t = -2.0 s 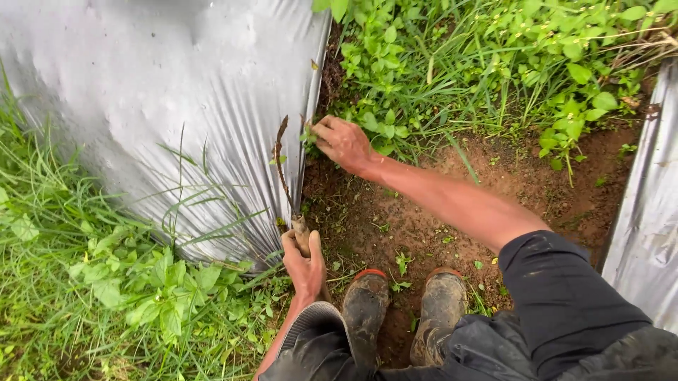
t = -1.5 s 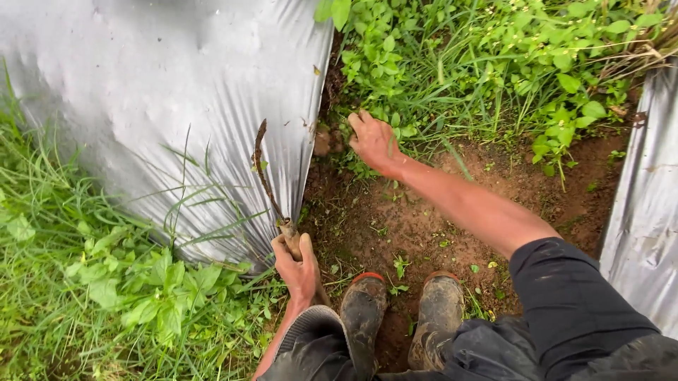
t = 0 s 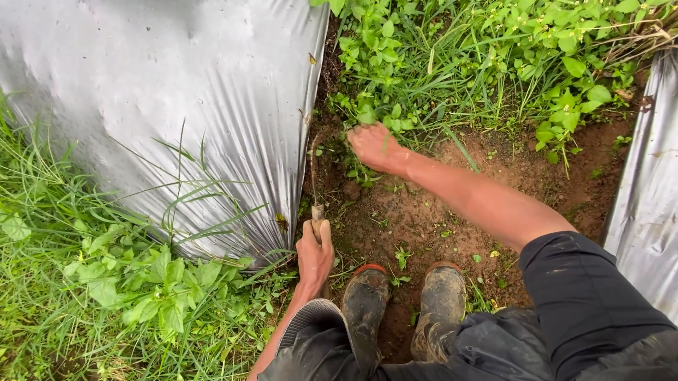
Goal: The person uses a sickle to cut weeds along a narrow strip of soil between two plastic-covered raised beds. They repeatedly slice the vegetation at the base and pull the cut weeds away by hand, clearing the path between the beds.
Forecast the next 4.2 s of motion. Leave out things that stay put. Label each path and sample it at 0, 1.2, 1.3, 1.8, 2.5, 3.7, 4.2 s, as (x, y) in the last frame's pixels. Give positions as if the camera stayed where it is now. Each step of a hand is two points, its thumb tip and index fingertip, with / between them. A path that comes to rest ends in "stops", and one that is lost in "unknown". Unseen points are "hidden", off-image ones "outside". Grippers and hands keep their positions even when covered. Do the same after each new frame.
curved sickle with wooden handle: (316, 197) (327, 186) (329, 180) (334, 188) (321, 226) (325, 192) (323, 211)
left hand: (325, 225)/(324, 229) (332, 210)/(332, 219) (336, 202)/(334, 213) (342, 212)/(340, 224) (331, 249)/(328, 260) (334, 215)/(329, 220) (332, 235)/(328, 240)
right hand: (354, 148)/(358, 145) (358, 134)/(362, 129) (359, 138)/(368, 134) (366, 148)/(366, 139) (371, 167)/(370, 155) (376, 160)/(384, 161) (378, 160)/(382, 158)

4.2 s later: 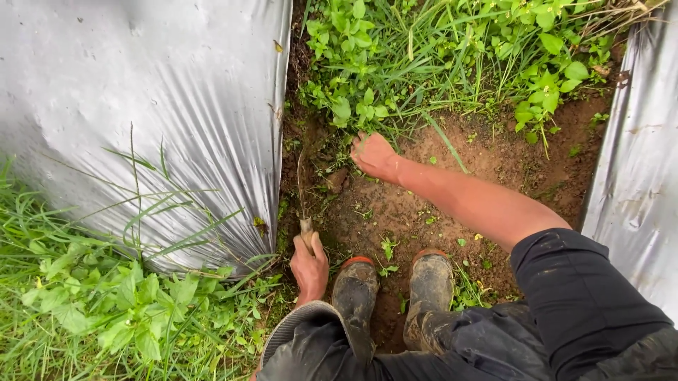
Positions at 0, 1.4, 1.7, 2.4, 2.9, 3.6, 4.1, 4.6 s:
curved sickle with wooden handle: (304, 212) (311, 212) (306, 219) (299, 234) (294, 232) (300, 226) (306, 223) (312, 220)
left hand: (316, 236)/(312, 241) (322, 236)/(320, 246) (315, 240)/(313, 247) (313, 256)/(305, 259) (305, 255)/(297, 254) (310, 251)/(304, 252) (314, 248)/(308, 247) (321, 244)/(313, 242)
right hand: (358, 153)/(361, 150) (358, 157)/(363, 156) (357, 155)/(364, 159) (335, 170)/(327, 137) (325, 191)/(317, 153) (315, 188)/(321, 138) (327, 176)/(329, 159) (345, 174)/(350, 164)

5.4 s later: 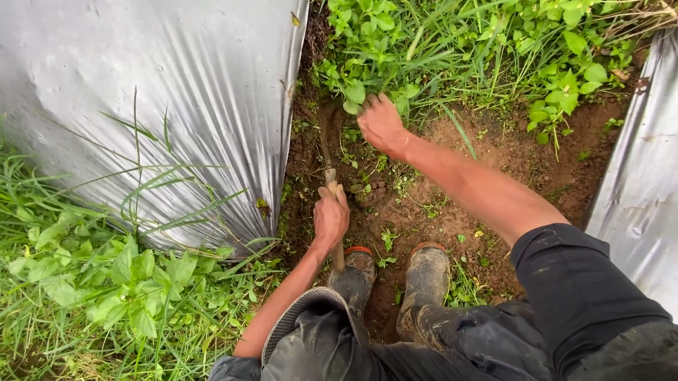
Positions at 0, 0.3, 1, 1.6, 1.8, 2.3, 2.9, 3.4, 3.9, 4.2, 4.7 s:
curved sickle with wooden handle: (329, 171) (328, 194) (328, 183) (337, 163) (338, 168) (346, 162) (331, 173) (341, 197) (327, 196) (325, 201) (306, 211)
bunch of long-stemmed grassy weeds: hidden hidden (424, 111) (424, 111) (424, 111) (421, 98) (431, 121) (433, 185) (414, 190) (413, 190) (423, 183)
left hand: (345, 189)/(335, 195) (344, 218)/(338, 225) (340, 208)/(332, 210) (352, 186)/(344, 195) (350, 193)/(344, 202) (360, 187)/(343, 188) (340, 197)/(329, 199) (341, 221)/(330, 227) (333, 220)/(325, 224) (336, 228)/(325, 231) (320, 236)/(305, 239)
right hand: (361, 123)/(369, 119) (372, 145)/(374, 136) (380, 165)/(371, 149) (386, 125)/(378, 103) (400, 115)/(406, 114) (397, 124)/(405, 127) (412, 152)/(420, 151) (414, 197)/(423, 200) (395, 207)/(403, 208) (394, 207)/(402, 207) (360, 159)/(361, 142)

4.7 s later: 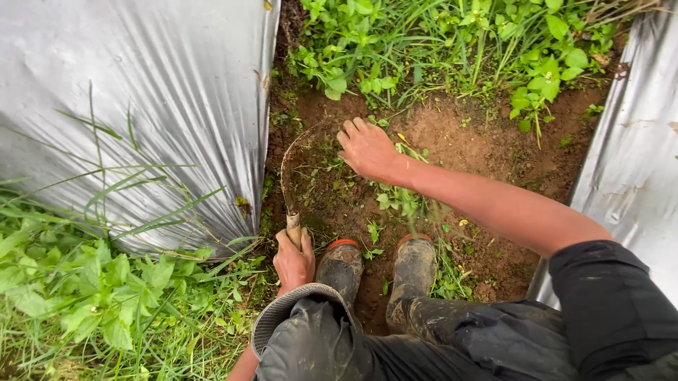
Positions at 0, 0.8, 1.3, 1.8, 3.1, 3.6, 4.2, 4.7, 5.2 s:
curved sickle with wooden handle: (290, 206) (293, 207) (307, 190) (314, 177) (316, 188) (341, 183) (312, 193) (318, 185) (349, 188)
bunch of long-stemmed grassy weeds: (408, 190) (408, 190) (408, 190) (408, 190) (408, 190) (408, 190) (408, 190) (465, 231) (506, 273)
left hand: (306, 232)/(290, 235) (307, 232)/(291, 234) (318, 217)/(308, 218) (327, 203)/(319, 210) (325, 217)/(317, 220) (341, 211)/(329, 217) (318, 222)/(312, 232) (321, 213)/(313, 218) (346, 217)/(333, 220)
right hand: (343, 152)/(345, 134) (345, 130)/(345, 117) (342, 219)/(334, 171) (381, 189)/(369, 163) (365, 200)/(359, 167) (404, 185)/(433, 143) (377, 221)/(353, 165) (407, 204)/(399, 177) (453, 275)/(457, 263)

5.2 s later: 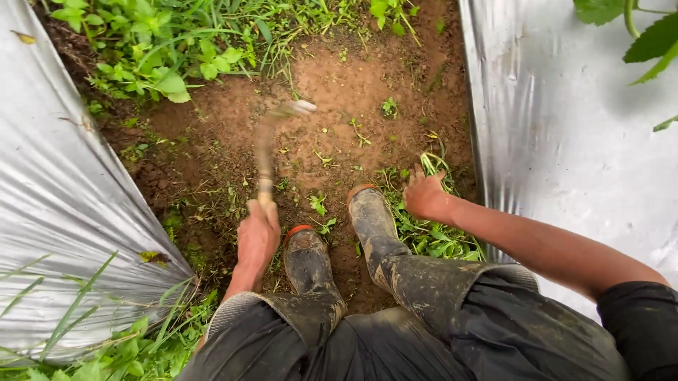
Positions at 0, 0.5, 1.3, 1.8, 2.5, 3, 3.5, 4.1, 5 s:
curved sickle with wooden handle: (265, 178) (237, 204) (220, 206) (239, 196) (243, 196) (221, 193) (204, 189) (232, 208) (162, 210)
bunch of long-stemmed grassy weeds: (434, 185) (422, 194) stops
left hand: (276, 207)/(267, 216) (248, 233)/(256, 241) (231, 236)/(243, 245) (248, 227)/(257, 237) (253, 225)/(262, 235) (233, 219)/(240, 226) (228, 212)/(227, 226) (244, 236)/(250, 246) (193, 237)/(211, 239)
right hand: (408, 205)/(409, 192) (390, 152)/(402, 156) (322, 181)/(306, 179) (330, 200)/(312, 198) (339, 169)/(314, 148) (376, 176)/(386, 178) (334, 157)/(333, 153) (336, 158)/(335, 152) (221, 203)/(203, 154)

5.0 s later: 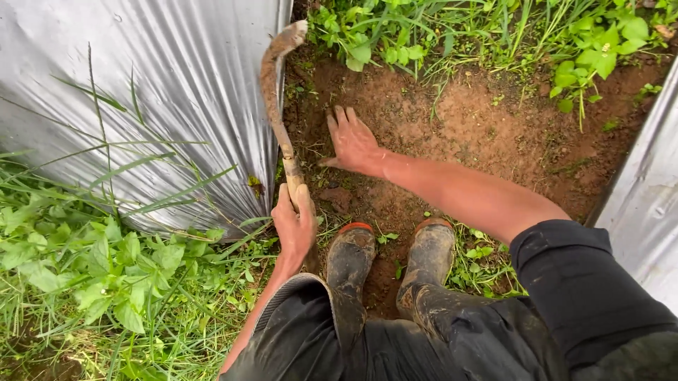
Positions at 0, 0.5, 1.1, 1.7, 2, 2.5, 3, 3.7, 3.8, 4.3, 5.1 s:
curved sickle with wooden handle: (287, 150) (292, 147) (289, 153) (293, 154) (298, 157) (290, 158) (293, 156) (294, 155) (294, 153) (322, 139) (337, 132)
left hand: (301, 187)/(307, 196) (302, 183)/(309, 195) (300, 190)/(307, 201) (303, 191)/(307, 201) (307, 195)/(308, 203) (301, 196)/(301, 204) (305, 195)/(306, 201) (301, 193)/(304, 199) (304, 191)/(304, 198) (326, 179)/(322, 188) (346, 178)/(326, 174)
right hand: (323, 169)/(332, 119) (313, 174)/(322, 130) (328, 154)/(330, 132) (346, 176)/(354, 182) (346, 172)/(349, 180) (355, 149)/(348, 144) (324, 170)/(320, 167) (369, 171)/(356, 158) (368, 161)/(358, 142) (450, 191)/(453, 193) (449, 142)/(450, 142)

